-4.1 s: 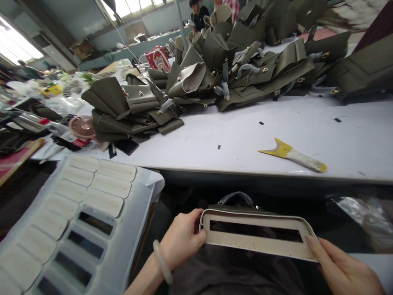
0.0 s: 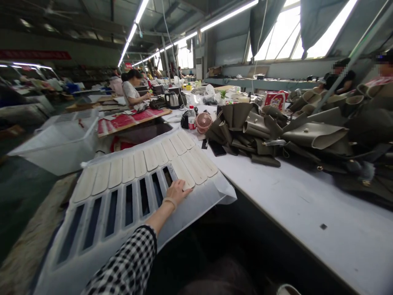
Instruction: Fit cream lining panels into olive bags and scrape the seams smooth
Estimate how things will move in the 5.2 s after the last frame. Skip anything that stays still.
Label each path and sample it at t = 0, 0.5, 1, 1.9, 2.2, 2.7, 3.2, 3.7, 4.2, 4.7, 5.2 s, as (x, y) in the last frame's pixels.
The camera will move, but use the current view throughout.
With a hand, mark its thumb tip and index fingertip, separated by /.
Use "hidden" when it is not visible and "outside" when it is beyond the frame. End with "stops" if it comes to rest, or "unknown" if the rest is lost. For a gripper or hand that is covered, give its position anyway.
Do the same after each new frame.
olive bag with handle: (287, 290) (287, 290) (287, 290) (287, 290) (287, 290) (287, 290) (287, 290) (287, 290) (287, 290) outside outside
cream lining panel: (182, 172) (178, 170) (169, 168) (165, 146) (206, 177) (322, 267) hidden hidden hidden outside outside
left hand: (191, 189)/(186, 184) (182, 185)/(182, 183) (167, 186)/(169, 189) (155, 166)/(155, 165) (198, 202)/(203, 202) unknown

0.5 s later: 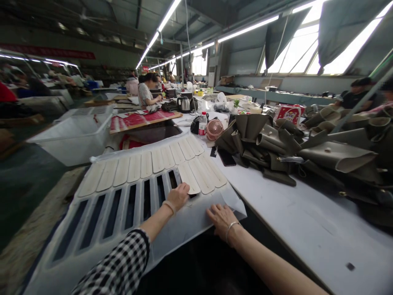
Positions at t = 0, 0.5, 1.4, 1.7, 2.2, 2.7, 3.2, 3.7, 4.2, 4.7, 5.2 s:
cream lining panel: (189, 178) (181, 176) (183, 155) (229, 197) outside hidden hidden hidden hidden hidden outside
left hand: (189, 193)/(188, 192) (175, 194)/(176, 197) (167, 172)/(168, 172) (212, 221)/(219, 223) unknown
right hand: (215, 227)/(207, 212) (212, 211)/(206, 207) (207, 213)/(206, 206) (235, 184)/(232, 181) outside/(363, 270) unknown

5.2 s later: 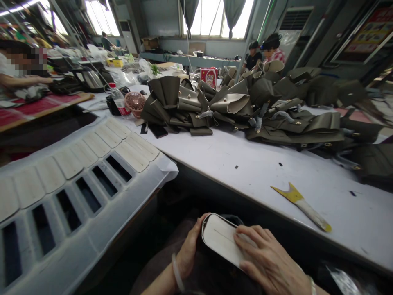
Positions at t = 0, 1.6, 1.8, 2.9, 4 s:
olive bag with handle: (218, 256) (229, 268) (230, 273) (264, 239) (261, 277)
cream lining panel: (232, 244) (257, 253) (259, 253) (262, 257) (264, 254)
right hand: (241, 266)/(232, 242) (213, 234)/(212, 229) (211, 235)/(212, 227) (213, 233)/(215, 221) (221, 237)/(220, 223)

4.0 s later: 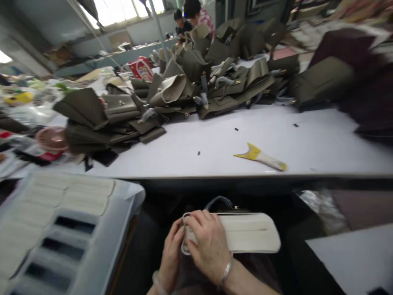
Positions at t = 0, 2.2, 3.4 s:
olive bag with handle: (236, 256) (226, 219) (227, 220)
cream lining panel: (233, 233) (224, 232) (222, 240)
left hand: (184, 228)/(187, 220) (270, 241)/(279, 245) (268, 216)/(271, 221)
right hand: (191, 242)/(184, 230) (286, 228)/(265, 223) (274, 225)/(262, 222)

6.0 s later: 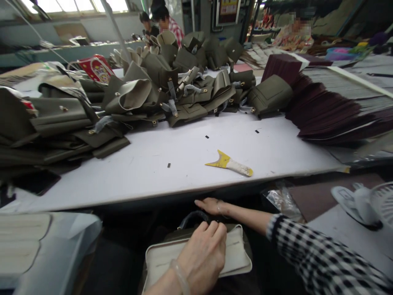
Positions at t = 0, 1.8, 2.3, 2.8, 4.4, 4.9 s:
olive bag with handle: (187, 234) (186, 273) (159, 273) (175, 282) (193, 252) (194, 245)
cream lining panel: (196, 258) (186, 270) (164, 286) (184, 276) (190, 276) (192, 268)
left hand: (220, 250)/(223, 238) (175, 227)/(178, 234) (176, 230)/(176, 237) (167, 225)/(166, 231) (226, 277)/(222, 291) (225, 270)/(222, 286)
right hand: (194, 202)/(199, 210) (157, 234)/(175, 243) (135, 255)/(150, 266) (150, 258)/(150, 244) unknown

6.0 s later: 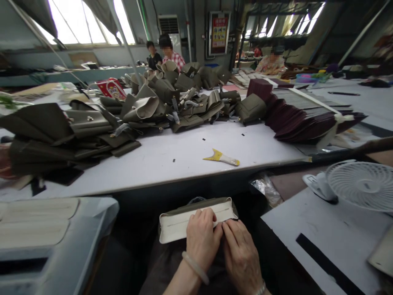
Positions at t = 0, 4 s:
olive bag with handle: (196, 208) (198, 200)
cream lining panel: (194, 221) (207, 207)
left hand: (217, 222)/(216, 225) (231, 208)/(238, 213)

